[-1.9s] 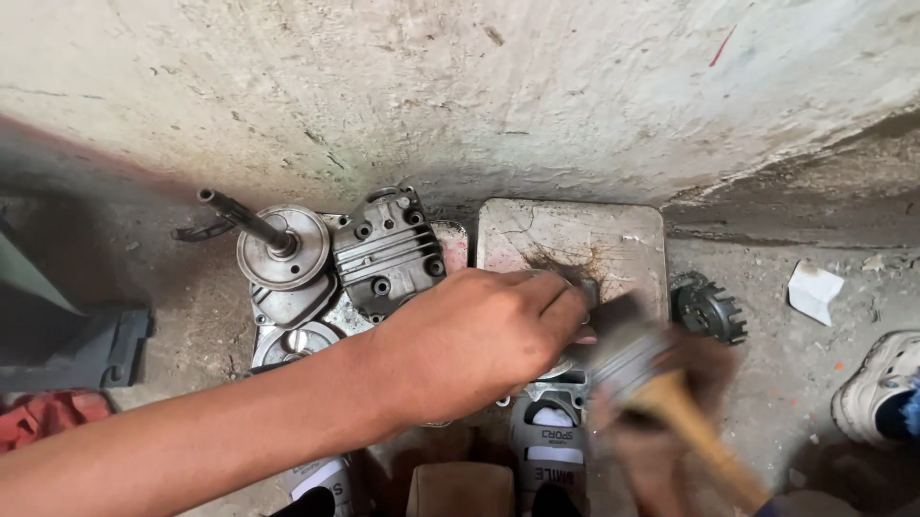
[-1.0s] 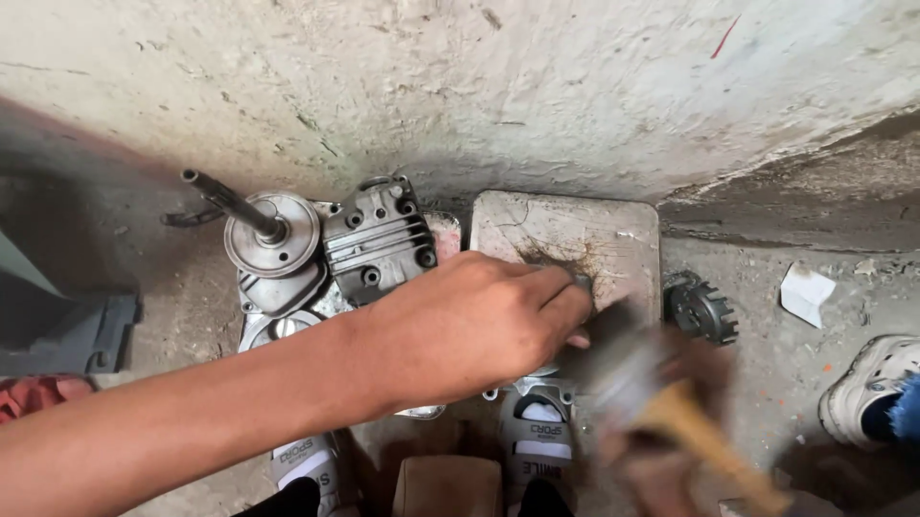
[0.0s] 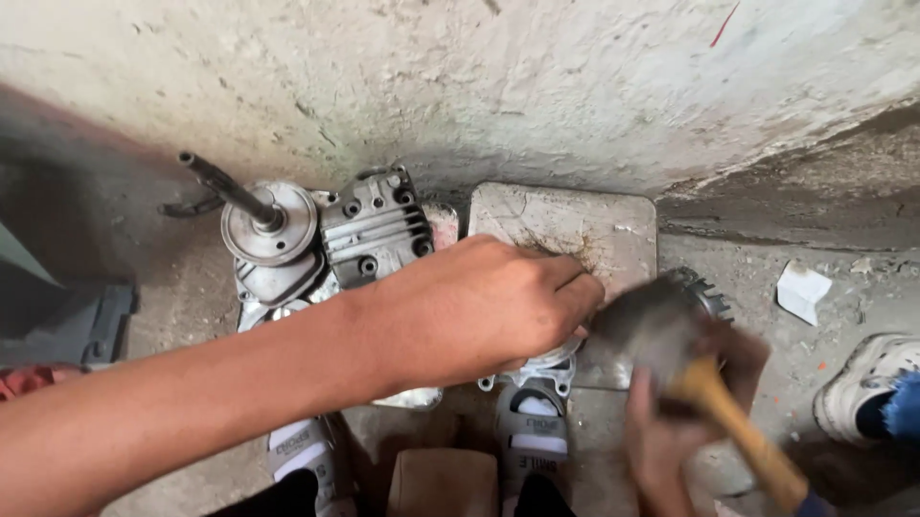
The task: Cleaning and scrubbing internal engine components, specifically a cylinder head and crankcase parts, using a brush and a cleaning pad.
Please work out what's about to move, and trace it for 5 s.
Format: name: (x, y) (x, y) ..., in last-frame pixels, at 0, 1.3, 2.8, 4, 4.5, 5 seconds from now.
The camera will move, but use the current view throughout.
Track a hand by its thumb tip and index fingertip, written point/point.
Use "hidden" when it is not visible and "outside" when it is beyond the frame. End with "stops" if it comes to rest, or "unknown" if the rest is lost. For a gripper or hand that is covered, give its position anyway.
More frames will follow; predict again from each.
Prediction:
wooden-handled paintbrush: (693, 382) (674, 278) (674, 278) (887, 335) (777, 290) (711, 263)
brown abrasive cleaning pad: hidden (604, 333) (648, 288) (627, 279) (605, 277) (598, 276)
rusty crankshaft half with disc: (558, 342) (573, 321) (580, 305) (566, 307) stops
left hand: (566, 341)/(563, 304) (594, 330)/(564, 290) (612, 310)/(629, 254) (594, 291)/(593, 236) (588, 300)/(568, 226) (582, 301)/(587, 225)
right hand: (638, 364)/(707, 349) (582, 360)/(591, 310) (690, 316)/(699, 293) (836, 312)/(861, 312) (746, 275)/(761, 263) (683, 248)/(701, 229)

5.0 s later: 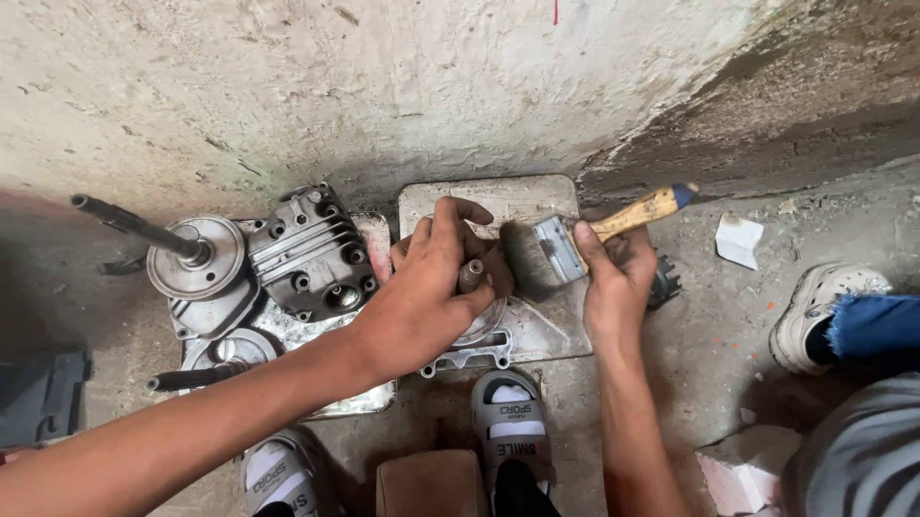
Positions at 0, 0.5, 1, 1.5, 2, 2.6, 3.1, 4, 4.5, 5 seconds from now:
wooden-handled paintbrush: (589, 237) (619, 254) (600, 257) (599, 259) (599, 253) (545, 260) stops
brown abrasive cleaning pad: (497, 267) (503, 272) (492, 267) (492, 268) (511, 270) (532, 286) (527, 294) (516, 313) (480, 325) (515, 299)
left hand: (486, 292)/(481, 221) (487, 293)/(481, 225) (485, 293)/(480, 227) (492, 297)/(481, 227) (491, 290)/(473, 227) (505, 291)/(490, 234) (511, 298)/(499, 249) (471, 302)/(490, 263) (472, 296)/(482, 260) (467, 302)/(480, 263)
right hand: (583, 228)/(596, 208) (621, 250)/(628, 241) (604, 252)/(609, 245) (586, 254)/(598, 245) (580, 254)/(598, 232) (569, 276)/(563, 258) (531, 305)/(535, 259) (489, 352)/(487, 327) (454, 373)/(450, 351) (510, 320)/(511, 301)

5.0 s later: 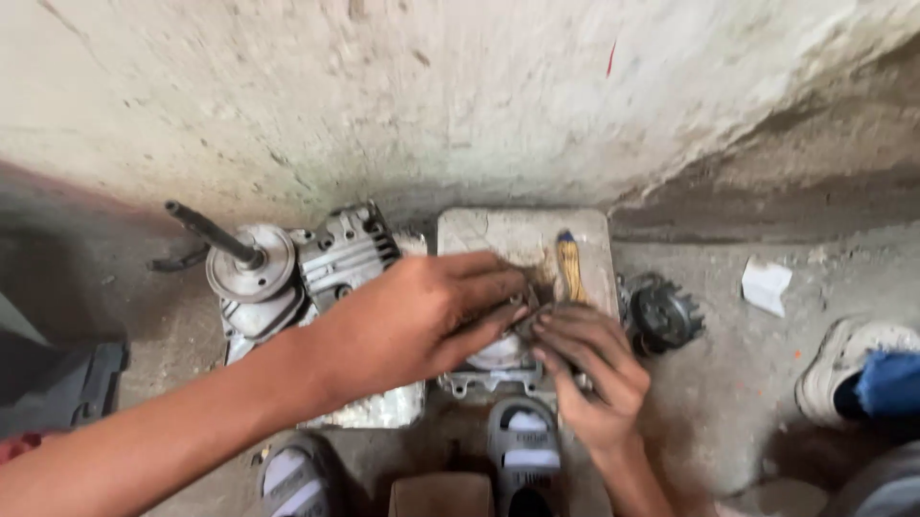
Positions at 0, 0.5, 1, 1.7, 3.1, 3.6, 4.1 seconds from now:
brown abrasive cleaning pad: (546, 325) (543, 329) (546, 305) (528, 326) (538, 374) (532, 370) (528, 365)
rusty crankshaft half with disc: (503, 327) (509, 328) (507, 328) (486, 330) (472, 329) (444, 286) (478, 339)
left hand: (510, 324)/(522, 289) (511, 339)/(524, 298) (501, 333)/(515, 286) (494, 329)/(507, 291) (485, 326)/(505, 294) (476, 321)/(492, 277) (488, 324)/(500, 284)
right hand: (539, 344)/(543, 326) (524, 378)/(514, 354) (536, 347)/(518, 331) (516, 355)/(508, 338) (513, 361)/(520, 349) (494, 396)/(513, 368) (498, 354)/(501, 339)

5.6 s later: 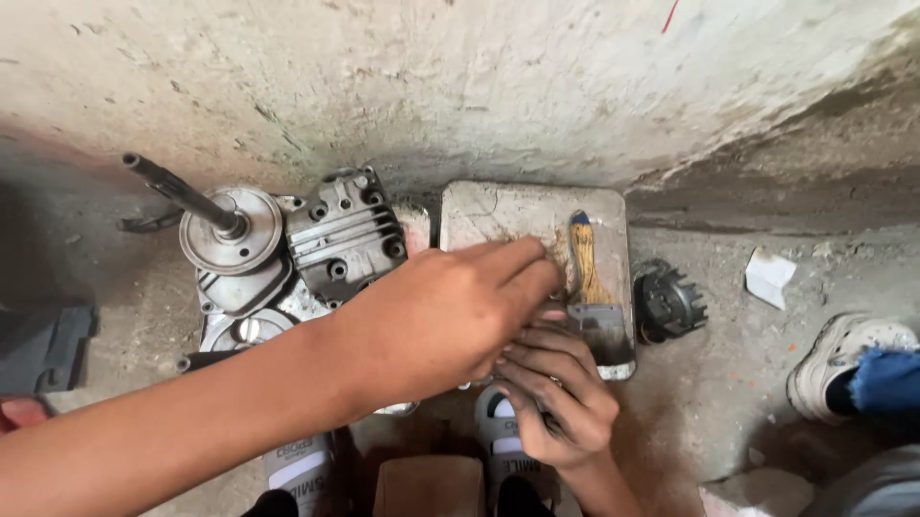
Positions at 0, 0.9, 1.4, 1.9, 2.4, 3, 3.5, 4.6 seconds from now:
brown abrasive cleaning pad: (546, 345) (560, 309) (541, 325) (561, 314) (541, 334) hidden hidden hidden
rusty crankshaft half with disc: (532, 319) (517, 319) (520, 314) (519, 322) (519, 304) (511, 320) (507, 322) (502, 329)
left hand: (491, 329)/(535, 286) (521, 321)/(527, 282) (517, 323)/(520, 289) (527, 331)/(520, 298) (525, 318)/(524, 285) (515, 333)/(509, 307) (511, 324)/(518, 293) (513, 333)/(505, 317)
right hand: (497, 374)/(503, 358) (538, 334)/(533, 324) (506, 373)/(502, 361) (539, 332)/(542, 315) (507, 357)/(511, 341) (538, 392)/(518, 358) (542, 390)/(512, 351) (512, 403)/(489, 379)

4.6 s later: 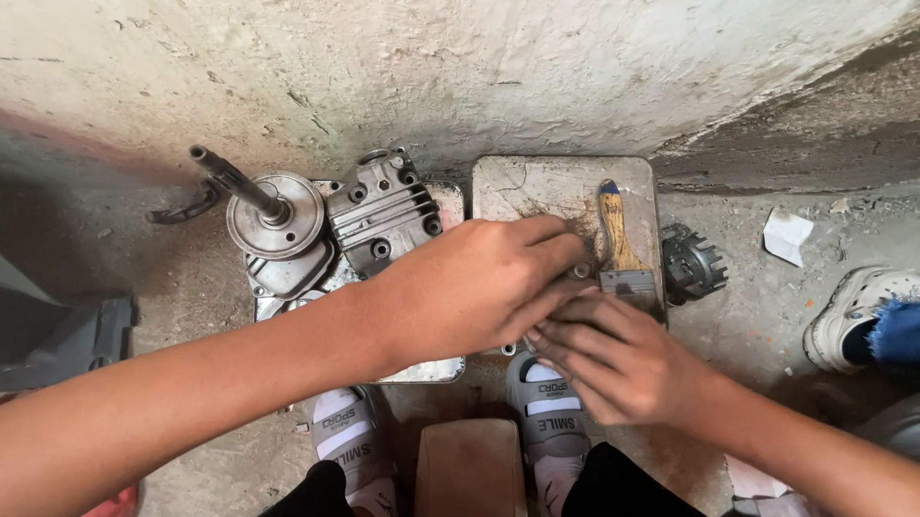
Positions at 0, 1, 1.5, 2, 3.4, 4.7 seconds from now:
brown abrasive cleaning pad: hidden hidden hidden hidden (607, 278) (583, 288)
rusty crankshaft half with disc: (563, 287) (562, 294) (563, 291) (562, 293) (533, 237) (554, 285)
left hand: (577, 290)/(565, 275) (575, 295)/(570, 278) (572, 297)/(567, 275) (567, 306)/(559, 280) (480, 107)/(491, 145) (598, 261)/(577, 242)
right hand: (566, 363)/(545, 341) (570, 334)/(557, 316) (568, 353)/(539, 332) (593, 329)/(572, 308) (606, 231)/(585, 228) (579, 350)/(544, 323)

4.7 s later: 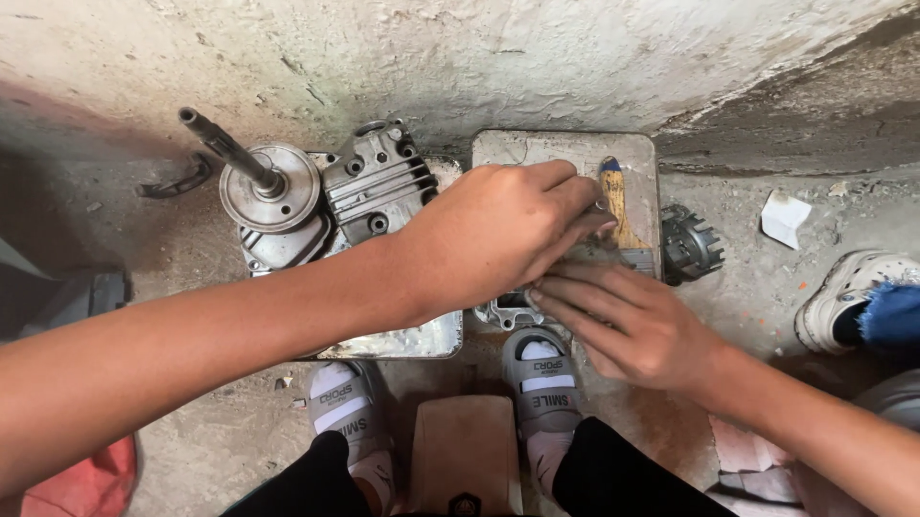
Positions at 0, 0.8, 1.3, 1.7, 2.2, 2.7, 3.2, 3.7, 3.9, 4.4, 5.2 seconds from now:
brown abrasive cleaning pad: (582, 260) (576, 263) (560, 256) (559, 261) (566, 262) (565, 268) (562, 270) (582, 252) (575, 251) (585, 249) (583, 267)
rusty crankshaft half with disc: (553, 254) (547, 265) (532, 270) (527, 274) (532, 271) (540, 265) (535, 259) (547, 242) (555, 227) (549, 212) (554, 235)
left hand: (598, 229)/(577, 211) (600, 228)/(573, 212) (596, 219)/(559, 210) (599, 216)/(559, 204) (605, 215)/(579, 200) (612, 211)/(583, 198) (603, 208)/(577, 191) (610, 211)/(578, 176) (612, 208)/(562, 183) (589, 211)/(537, 147) (603, 218)/(564, 163)
right hand: (578, 323)/(543, 295) (564, 308)/(539, 288) (575, 299)/(548, 276) (572, 304)/(551, 278) (567, 297)/(558, 278) (556, 307)/(551, 282) (555, 298)/(542, 277) (565, 248)/(566, 233) (553, 265)/(557, 246) (568, 255)/(572, 229) (627, 306)/(599, 260)

